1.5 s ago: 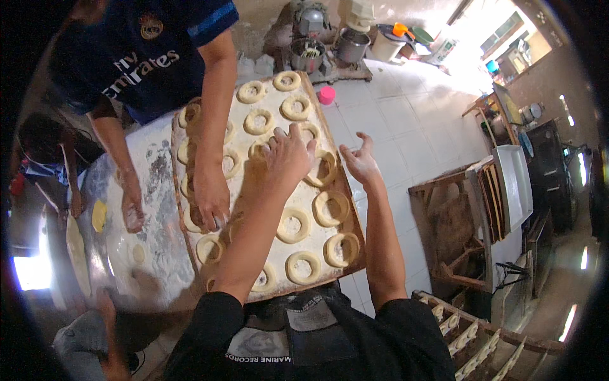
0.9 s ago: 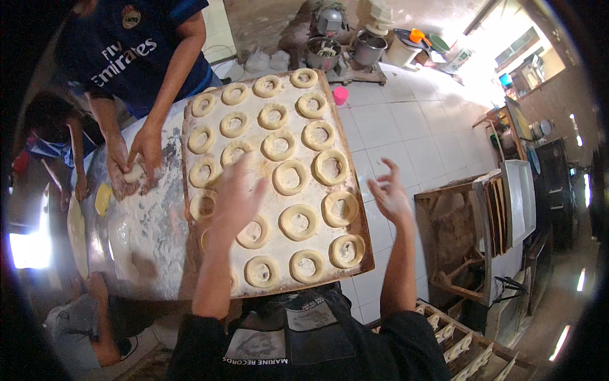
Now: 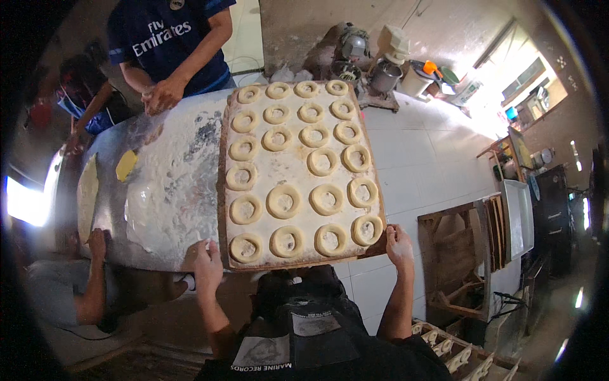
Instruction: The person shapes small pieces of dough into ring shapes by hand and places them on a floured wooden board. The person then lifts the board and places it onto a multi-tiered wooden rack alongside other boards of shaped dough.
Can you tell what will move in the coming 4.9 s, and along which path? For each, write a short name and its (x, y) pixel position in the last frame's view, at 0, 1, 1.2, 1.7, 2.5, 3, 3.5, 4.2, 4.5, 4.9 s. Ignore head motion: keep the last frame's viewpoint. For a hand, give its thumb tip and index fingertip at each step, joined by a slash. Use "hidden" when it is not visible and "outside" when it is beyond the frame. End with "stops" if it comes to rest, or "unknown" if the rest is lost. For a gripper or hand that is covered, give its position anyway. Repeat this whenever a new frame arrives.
floured wooden board of dough rings: (300, 170) (299, 176) (298, 176) (301, 176) (293, 161) (262, 182) (276, 204) (349, 20) (301, 47) (379, 4)
left hand: (213, 243)/(208, 242) (231, 246)/(229, 241) (231, 246)/(229, 241) (230, 239)/(230, 237) (216, 245)/(236, 240) (328, 310)/(320, 290) (473, 274)/(442, 265) (543, 226)/(551, 227) (540, 200)/(542, 224) (499, 94)/(479, 87)
right hand: (391, 226)/(388, 227) (394, 222)/(392, 221) (393, 221)/(391, 221) (395, 221)/(389, 223) (404, 191)/(382, 205) (386, 115)/(362, 129) (362, 62)/(338, 96) (413, 32)/(380, 55) (405, 43)/(379, 65) unknown

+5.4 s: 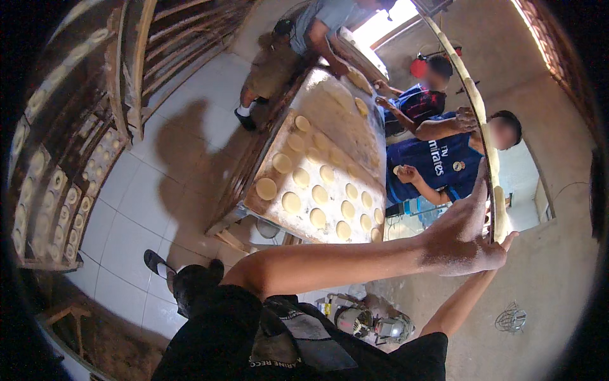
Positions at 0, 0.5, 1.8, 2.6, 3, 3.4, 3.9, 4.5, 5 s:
floured wooden board of dough rings: (481, 129) (447, 123) (58, 217) hidden (70, 59) (67, 74) (67, 87) (69, 69) (60, 67)
left hand: (500, 248)/(489, 161) (471, 236)/(457, 149) (124, 346)/(128, 324) (67, 247)/(76, 237) (62, 208)/(79, 209) (71, 214)/(86, 214) (82, 208)/(85, 202) (62, 193)/(65, 190) (66, 200)/(67, 196)
right hand: (517, 234)/(495, 218) (495, 214)/(468, 207) (237, 194)/(229, 201) (148, 109)/(150, 125) (154, 97)/(152, 107) (147, 96)/(150, 102) (161, 112)/(149, 119) (135, 105)/(127, 107) (125, 94)/(121, 98)

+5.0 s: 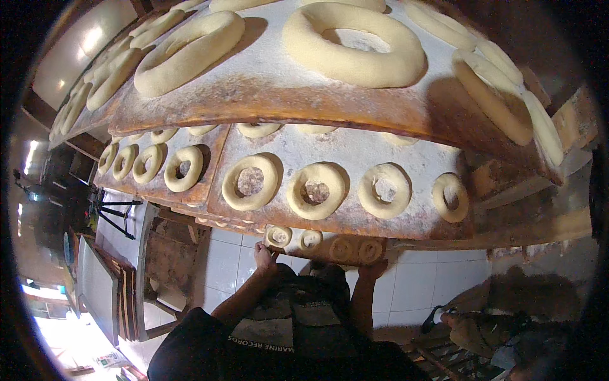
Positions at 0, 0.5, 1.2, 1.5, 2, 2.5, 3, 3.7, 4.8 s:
floured wooden board of dough rings: (324, 245) (315, 241) (341, 278) (341, 278) hidden hidden hidden hidden hidden
round dough piece: (373, 376) (373, 376) (373, 376) (373, 376) outside outside outside stops
pale dough piece: outside outside outside outside (329, 358) (398, 378) (404, 372) outside outside
left hand: (260, 243)/(264, 241) (267, 228)/(272, 230) (283, 221)/(285, 224) (340, 261)/(342, 258) outside outside outside outside outside
right hand: (384, 256)/(382, 242) (386, 234)/(386, 227) (353, 238)/(354, 236) (348, 363)/(349, 361) outside outside outside outside outside

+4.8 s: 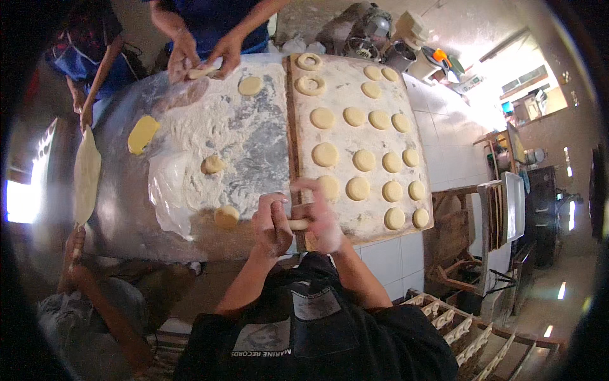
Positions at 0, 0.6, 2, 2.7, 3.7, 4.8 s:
pale dough piece: (299, 224) (357, 225) (330, 228) stops
round dough piece: (326, 187) (326, 187) (240, 190) (205, 204) stops
pale dough piece: (358, 189) (358, 189) (271, 160) (193, 158) (267, 198) (345, 189)
left hand: (277, 205)/(282, 201) (352, 208)/(351, 204) (248, 192)/(241, 179) (197, 167)/(197, 161) (246, 176)/(254, 172) (324, 166)/(316, 167)
right hand: (310, 210)/(303, 180) (354, 214)/(351, 191) (264, 160)/(264, 139) (203, 163)/(202, 135) (273, 183)/(268, 155) (360, 160)/(338, 157)

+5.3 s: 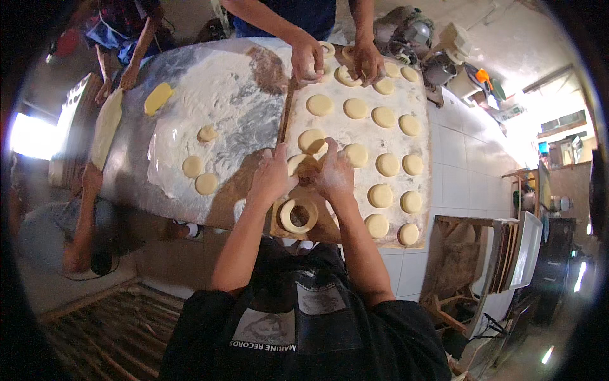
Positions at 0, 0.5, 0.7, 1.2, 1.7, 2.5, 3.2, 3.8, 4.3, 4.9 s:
pale dough piece: (377, 226) (376, 227) (376, 224) (353, 191) (206, 112) (189, 129) (225, 159) (339, 217) (352, 232) (340, 220)
round dough piece: (355, 155) (355, 155) (354, 158) (358, 156) (190, 142) (190, 145) stops
left hand: (297, 174)/(282, 144) (340, 159)/(328, 138) (372, 164)/(367, 155) (357, 162)/(360, 150) (202, 145)/(197, 137) (198, 137)/(192, 122) (233, 145)/(236, 143) (327, 196)/(323, 191) (352, 205)/(346, 199) (334, 213)/(333, 182)
right hand: (314, 163)/(332, 142) (380, 221)/(393, 220) (372, 222)/(386, 221) (362, 188)/(370, 179) (212, 111)/(219, 99) (207, 116)/(210, 94) (246, 142)/(244, 135) (365, 205)/(357, 181) (367, 204)/(360, 195) (349, 214)/(370, 193)

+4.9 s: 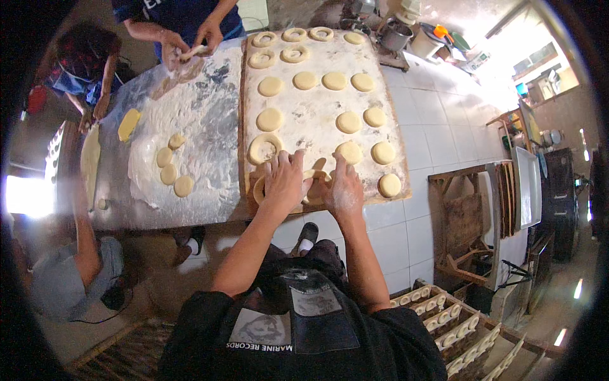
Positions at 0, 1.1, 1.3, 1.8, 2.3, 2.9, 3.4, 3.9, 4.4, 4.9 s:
round dough piece: (349, 153) (324, 140) (210, 150) (198, 166) stops
pale dough piece: (389, 185) (341, 164) (237, 134) (185, 124) (154, 131) (177, 146) (237, 140) (317, 149) stops
left hand: (308, 183)/(299, 153) (325, 143)/(316, 130) (221, 152)/(215, 140) (178, 138)/(175, 133) (162, 135)/(154, 122) (171, 137)/(181, 136) (240, 131)/(247, 133) (310, 129)/(308, 129) (305, 116)/(284, 103) (308, 153)/(293, 117)
right hand: (323, 181)/(339, 155) (338, 164)/(346, 148) (242, 135)/(244, 124) (191, 123)/(197, 113) (165, 130)/(164, 111) (181, 127)/(187, 119) (260, 118)/(256, 118) (342, 126)/(324, 118) (328, 127)/(346, 110) (323, 144)/(339, 117)

